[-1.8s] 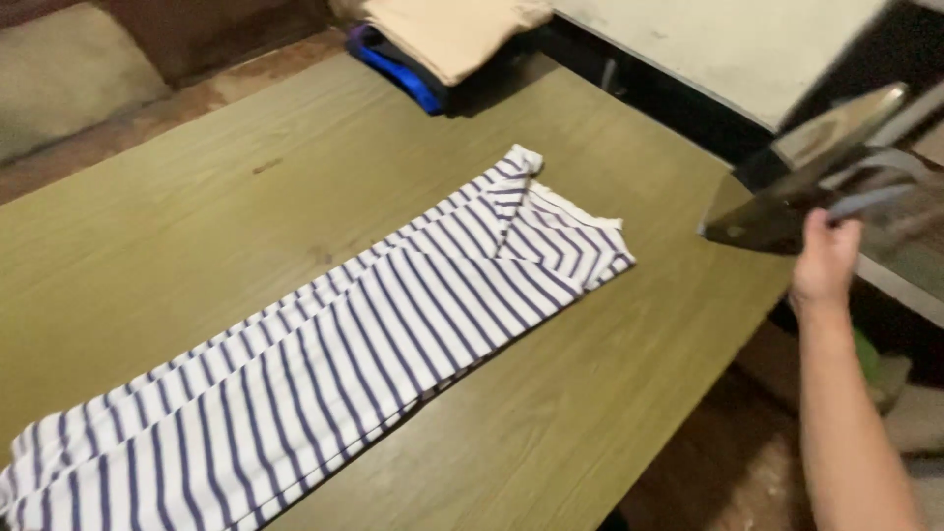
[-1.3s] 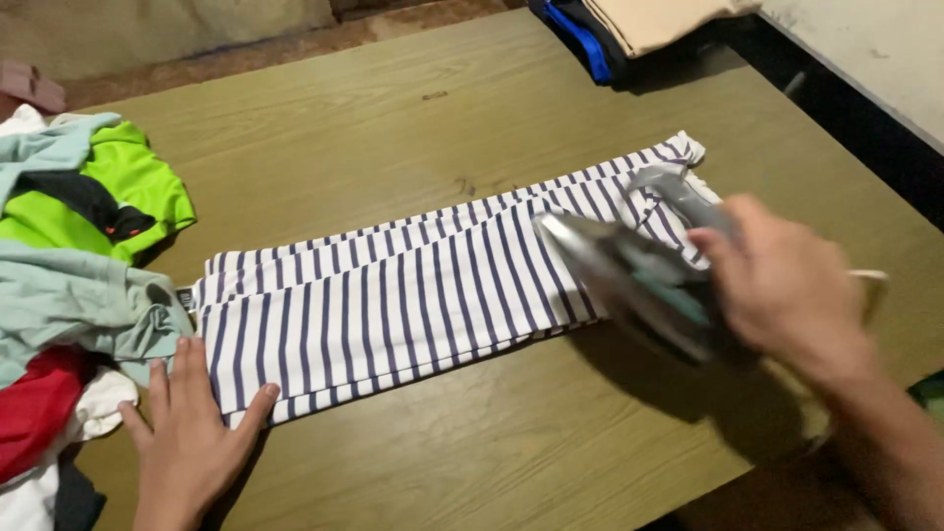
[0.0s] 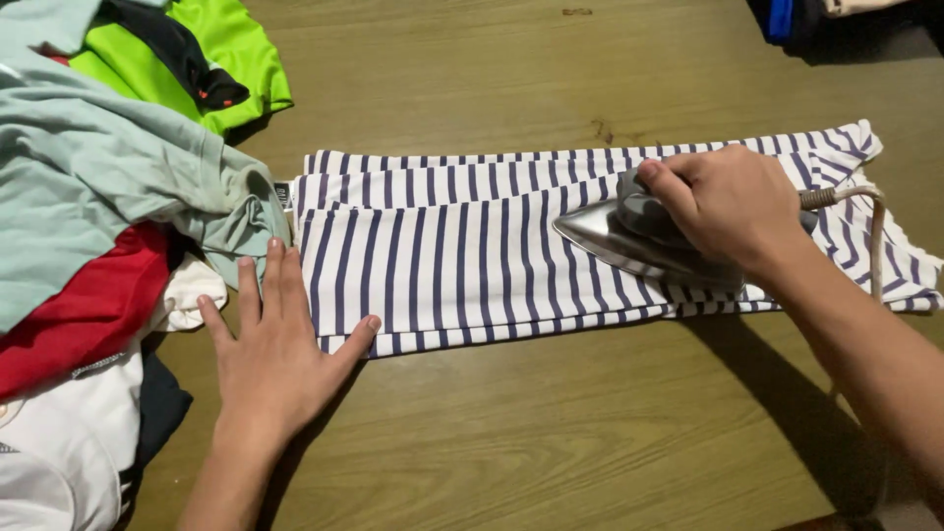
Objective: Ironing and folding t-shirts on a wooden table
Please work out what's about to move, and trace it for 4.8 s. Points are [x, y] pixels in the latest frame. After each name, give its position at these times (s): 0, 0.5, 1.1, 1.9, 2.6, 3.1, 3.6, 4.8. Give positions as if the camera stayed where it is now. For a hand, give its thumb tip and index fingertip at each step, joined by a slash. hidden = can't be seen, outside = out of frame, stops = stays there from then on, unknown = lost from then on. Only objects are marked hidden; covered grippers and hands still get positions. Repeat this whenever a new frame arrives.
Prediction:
grey clothes iron: [664, 232] [596, 239] [549, 272] [449, 229] [411, 237] [756, 234] [750, 232] [743, 248]
left hand: [372, 319]/[286, 254] [382, 314]/[343, 241] [366, 328]/[303, 242] [372, 334]/[297, 244] [368, 342]/[297, 247] [350, 338]/[286, 248] stops
right hand: [640, 165]/[647, 170] [567, 175]/[580, 188] [514, 236]/[545, 248] [383, 178]/[439, 203] [338, 196]/[398, 218] [729, 158]/[725, 185] [735, 159]/[732, 187] [730, 178]/[716, 197]

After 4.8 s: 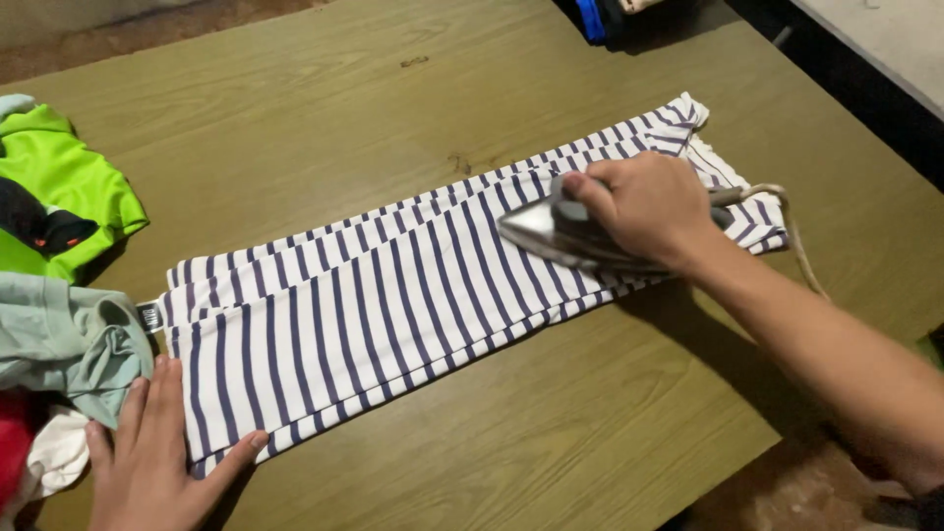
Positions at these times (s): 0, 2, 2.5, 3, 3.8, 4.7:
grey clothes iron: [597, 229] outside outside hidden hidden outside
navy and white striped t-shirt: [465, 280] [465, 280] [465, 280] [510, 252] [542, 257] [596, 260]
right hand: [558, 172]/[565, 187] outside outside [798, 296]/[819, 273] [248, 485]/[177, 467] [597, 378]/[577, 347]

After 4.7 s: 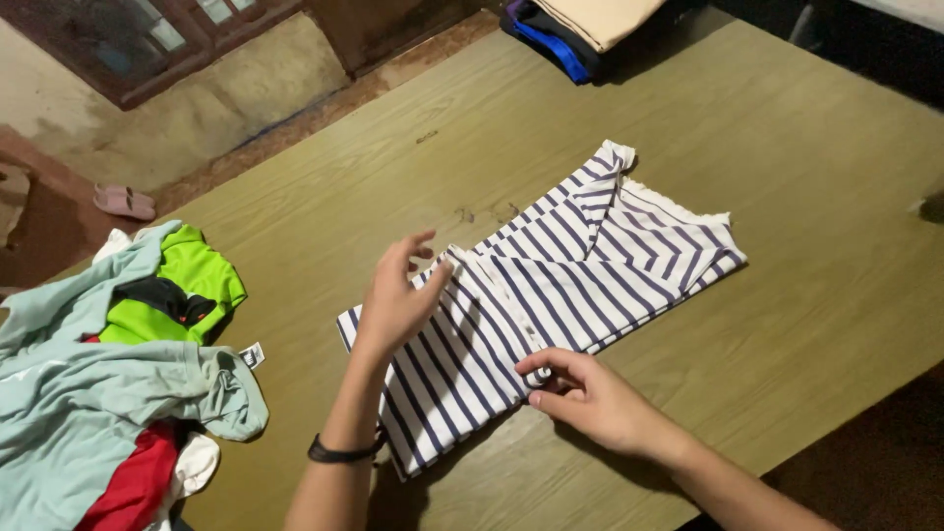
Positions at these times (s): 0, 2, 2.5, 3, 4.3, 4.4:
grey clothes iron: [935, 208] hidden hidden [731, 284] [442, 340] [422, 365]
navy and white striped t-shirt: [538, 302] [511, 308] stops
left hand: [457, 266]/[438, 236] [440, 465]/[357, 414] [504, 325]/[445, 292] [417, 328]/[393, 294] [401, 441]/[344, 408] [406, 449]/[352, 420]

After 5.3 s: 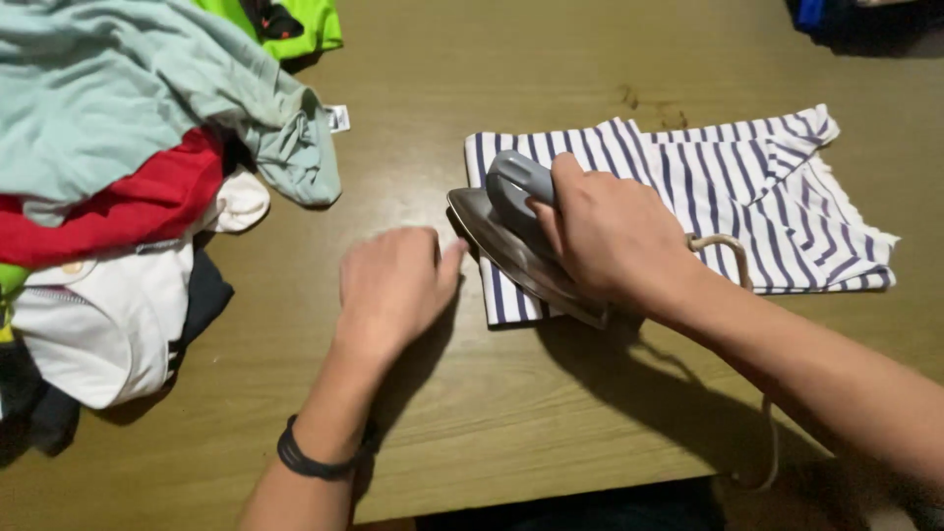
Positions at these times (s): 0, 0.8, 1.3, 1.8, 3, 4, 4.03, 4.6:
grey clothes iron: [531, 236] [658, 216] [881, 214] outside outside stops
navy and white striped t-shirt: [664, 214] [664, 214] [664, 214] [664, 214] [709, 200] [542, 225] [544, 215] [553, 230]
left hand: [462, 243]/[424, 271] [511, 280]/[477, 312] [471, 288]/[439, 313] [592, 249]/[562, 246] [837, 40]/[828, 50] [615, 226]/[575, 153] [612, 232]/[575, 163] [539, 258]/[496, 181]
right hand: [536, 203]/[563, 195] [668, 178]/[699, 177] outside/[940, 206] outside [901, 223]/outside [584, 273]/[586, 176] [585, 273]/[587, 176] [667, 190]/[652, 139]

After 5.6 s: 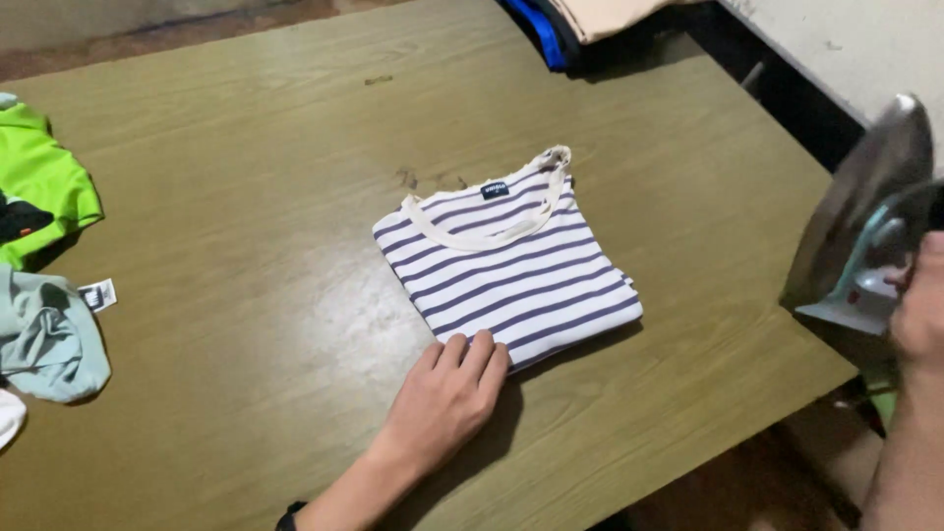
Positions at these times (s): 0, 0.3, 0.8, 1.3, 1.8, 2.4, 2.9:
grey clothes iron: [878, 236] [574, 296] [472, 291] [467, 276] [409, 263] [430, 336] [525, 222]
left hand: [488, 362]/[491, 355] [482, 376]/[465, 360] [467, 396]/[465, 403] [462, 378]/[468, 384] [461, 380]/[466, 386] [462, 387]/[467, 395] [455, 398]/[459, 406]
right hand: [916, 257]/[937, 239] [616, 250]/[584, 171] [501, 226]/[481, 175] [463, 177]/[483, 220] [383, 176]/[437, 219] [451, 270]/[489, 305] [529, 130]/[563, 189]

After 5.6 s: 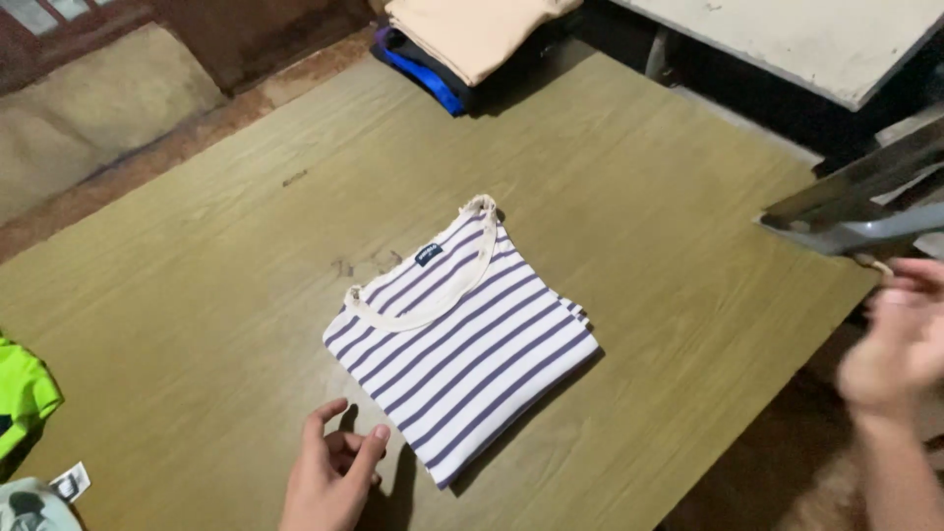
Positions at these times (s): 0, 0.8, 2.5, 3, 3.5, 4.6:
pale mint green t-shirt: [37, 509] [37, 509] [37, 509] outside outside [561, 411]
left hand: [380, 425]/[346, 400] [438, 377]/[435, 370] outside outside outside outside

